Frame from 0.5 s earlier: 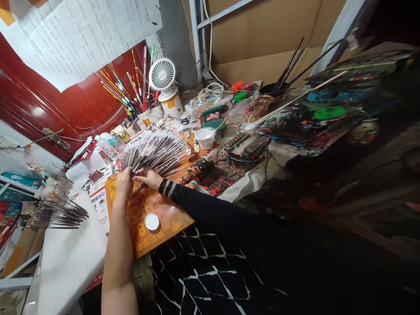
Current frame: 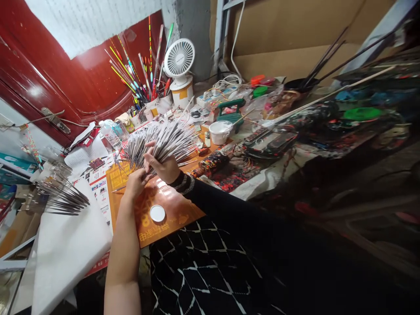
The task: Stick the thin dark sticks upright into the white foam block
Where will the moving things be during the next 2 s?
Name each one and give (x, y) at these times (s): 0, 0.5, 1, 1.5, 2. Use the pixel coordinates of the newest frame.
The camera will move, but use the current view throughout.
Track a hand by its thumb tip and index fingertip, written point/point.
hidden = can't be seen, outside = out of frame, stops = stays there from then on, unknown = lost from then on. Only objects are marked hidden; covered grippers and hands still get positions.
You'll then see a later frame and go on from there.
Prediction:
bunch of thin dark sticks: (161, 151) (157, 147) (155, 147) (156, 161) (158, 163)
left hand: (151, 175)/(149, 174) (166, 185)/(151, 187) (189, 203)/(179, 188) (171, 176)/(167, 174) (168, 186)/(167, 181)
right hand: (144, 155)/(144, 148) (144, 153)/(147, 153) (145, 157)/(145, 153) (143, 172)/(145, 162) (142, 176)/(147, 166)

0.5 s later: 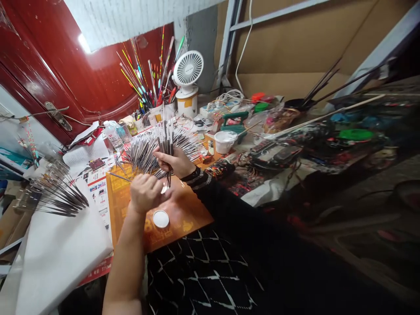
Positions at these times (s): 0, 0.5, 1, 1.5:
bunch of thin dark sticks: (167, 149) (165, 148) (162, 163) (164, 165)
left hand: (173, 188)/(157, 189) (199, 207)/(187, 191) (176, 180)/(171, 178) (173, 190)/(171, 185)
right hand: (153, 154)/(154, 154) (154, 158)/(152, 154) (150, 173)/(151, 163) (149, 177)/(153, 167)

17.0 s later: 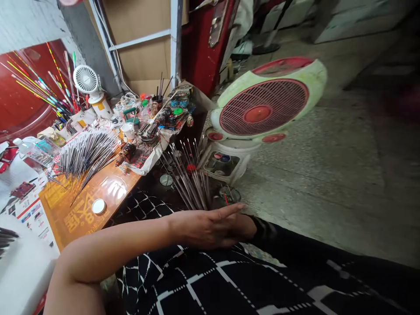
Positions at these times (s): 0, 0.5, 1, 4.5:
left hand: (224, 238)/(240, 238) (223, 243)/(237, 239) (201, 199)/(193, 185) unknown

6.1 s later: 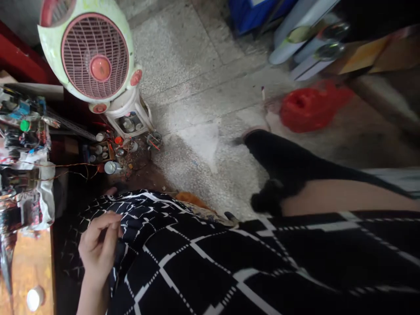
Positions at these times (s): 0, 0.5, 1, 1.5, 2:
bunch of thin dark sticks: hidden (158, 149) (91, 190) (67, 273) outside
left hand: (115, 221)/(117, 216) (111, 226)/(115, 220) (86, 246)/(90, 236) outside outside

